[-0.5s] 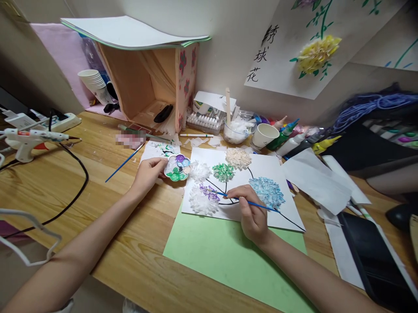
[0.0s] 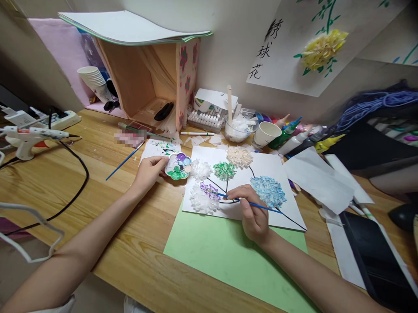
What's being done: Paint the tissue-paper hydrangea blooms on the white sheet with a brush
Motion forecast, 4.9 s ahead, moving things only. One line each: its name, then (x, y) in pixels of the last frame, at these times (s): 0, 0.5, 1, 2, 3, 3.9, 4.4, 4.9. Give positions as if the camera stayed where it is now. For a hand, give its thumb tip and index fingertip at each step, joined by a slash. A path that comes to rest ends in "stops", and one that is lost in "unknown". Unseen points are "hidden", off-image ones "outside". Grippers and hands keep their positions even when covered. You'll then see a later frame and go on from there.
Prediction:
flower-shaped paint palette: (178, 167) (178, 167) (179, 167) (189, 181) (181, 170) stops
blue paintbrush: (243, 202) (250, 206) (248, 206) (228, 197) (253, 215) (253, 218) (247, 215) (249, 218)
left hand: (171, 159)/(170, 165) (171, 159)/(170, 166) (171, 159)/(170, 167) (184, 169)/(179, 180) (173, 161)/(172, 169) stops
right hand: (244, 199)/(230, 201) (244, 202)/(230, 202) (245, 203)/(231, 204) (230, 202)/(217, 190) (250, 213)/(236, 213) (249, 215)/(235, 216) stops

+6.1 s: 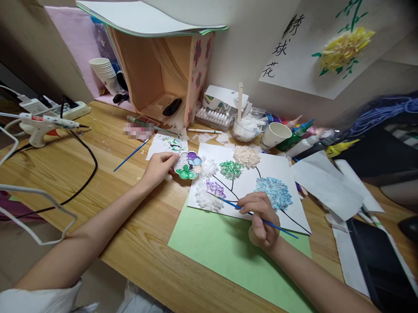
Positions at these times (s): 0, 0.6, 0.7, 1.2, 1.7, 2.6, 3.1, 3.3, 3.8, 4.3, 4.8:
flower-shaped paint palette: (187, 166) (188, 166) (188, 166) (188, 167) (188, 167) (188, 167) (189, 168) (191, 170) (194, 176) (184, 161) (187, 165)
blue paintbrush: (255, 217) (255, 212) (259, 216) (258, 215) (254, 211) (254, 212) (252, 207) (239, 199) (232, 194) (266, 213) (265, 208)
left hand: (181, 156)/(181, 162) (181, 156)/(180, 163) (181, 156)/(179, 164) (181, 156)/(179, 165) (182, 156)/(181, 164) (182, 157)/(182, 163) (183, 157)/(182, 164) (185, 159)/(182, 169) (190, 163)/(182, 176) (177, 152)/(176, 159) (181, 155)/(177, 164)
right hand: (254, 214)/(241, 214) (256, 210)/(242, 213) (256, 210)/(243, 213) (257, 210)/(243, 212) (253, 208)/(240, 210) (252, 208)/(239, 211) (251, 207)/(239, 203) (243, 207)/(230, 197) (235, 202)/(223, 190) (262, 207)/(255, 214) (261, 203)/(254, 210)

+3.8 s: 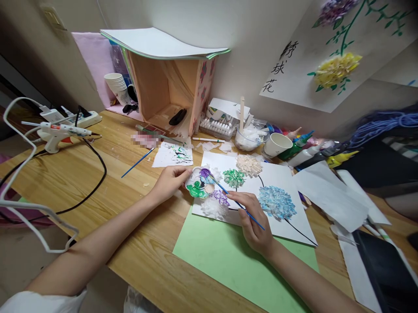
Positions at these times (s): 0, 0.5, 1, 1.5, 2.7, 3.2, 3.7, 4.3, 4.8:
flower-shaped paint palette: (200, 183) (190, 169) (193, 172) (193, 172) (193, 173) (193, 173) (193, 173) (193, 174) (197, 178)
blue paintbrush: (236, 202) (271, 221) (269, 216) (270, 221) (261, 223) (260, 222) (264, 223) (259, 222) (248, 210)
left hand: (195, 171)/(188, 183) (183, 160)/(182, 167) (187, 163)/(183, 172) (187, 163)/(184, 171) (188, 163)/(184, 170) (187, 163)/(184, 171) (187, 163)/(184, 171) (187, 164)/(184, 172) (191, 167)/(188, 176)
right hand: (240, 210)/(228, 198) (267, 215)/(260, 223) (266, 211)/(259, 218) (266, 215)/(258, 222) (256, 218)/(248, 223) (253, 216)/(246, 221) (257, 216)/(249, 221) (255, 216)/(247, 222) (249, 213)/(238, 208)

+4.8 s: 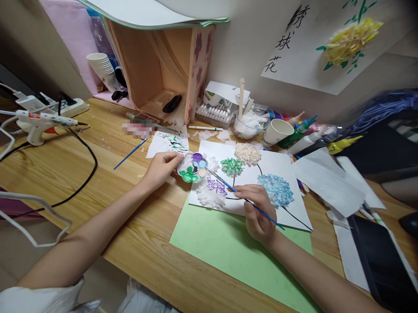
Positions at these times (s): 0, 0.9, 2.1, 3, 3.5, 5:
flower-shaped paint palette: (193, 168) (188, 163) (184, 160) (185, 161) stops
blue paintbrush: (245, 199) (252, 204) (213, 159) (212, 160) (228, 144) (215, 159)
left hand: (186, 156)/(183, 166) (182, 152)/(181, 160) stops
right hand: (246, 203)/(235, 197) (252, 205)/(242, 206) (200, 151)/(209, 170) (199, 152)/(210, 170) (221, 134)/(215, 152) (205, 149)/(212, 168)

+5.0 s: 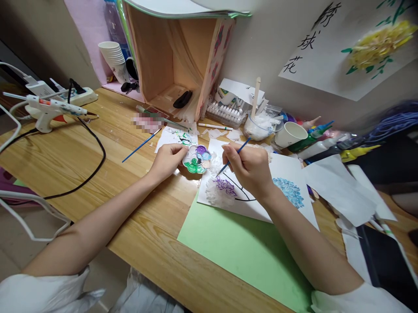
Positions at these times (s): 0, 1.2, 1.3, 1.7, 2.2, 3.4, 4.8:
blue paintbrush: (233, 158) (239, 151) (236, 150) (243, 156) (235, 157) (238, 152) (233, 161)
right hand: (225, 147)/(227, 168) (230, 144)/(222, 155) (228, 144)/(222, 156) (239, 143)/(234, 168) (228, 146)/(229, 168) (229, 145)/(220, 156) (224, 153)/(227, 172)

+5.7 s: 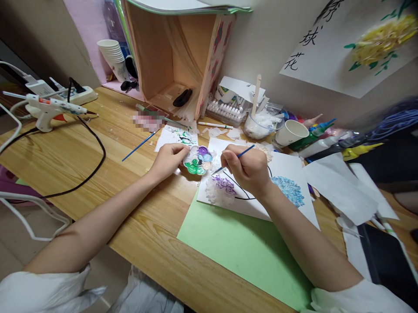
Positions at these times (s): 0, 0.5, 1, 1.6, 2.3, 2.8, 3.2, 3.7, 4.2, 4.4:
blue paintbrush: (233, 161) (233, 159) (232, 158) (230, 158) (230, 158) (229, 158) (231, 158) (239, 148) (241, 157) (233, 159)
right hand: (225, 152)/(225, 170) (225, 150)/(225, 168) (225, 147)/(225, 167) (223, 148)/(225, 168) (223, 147)/(224, 167) (225, 147)/(224, 167) (231, 146)/(228, 166) (234, 140)/(225, 156) (239, 145)/(230, 167) (227, 147)/(226, 169)

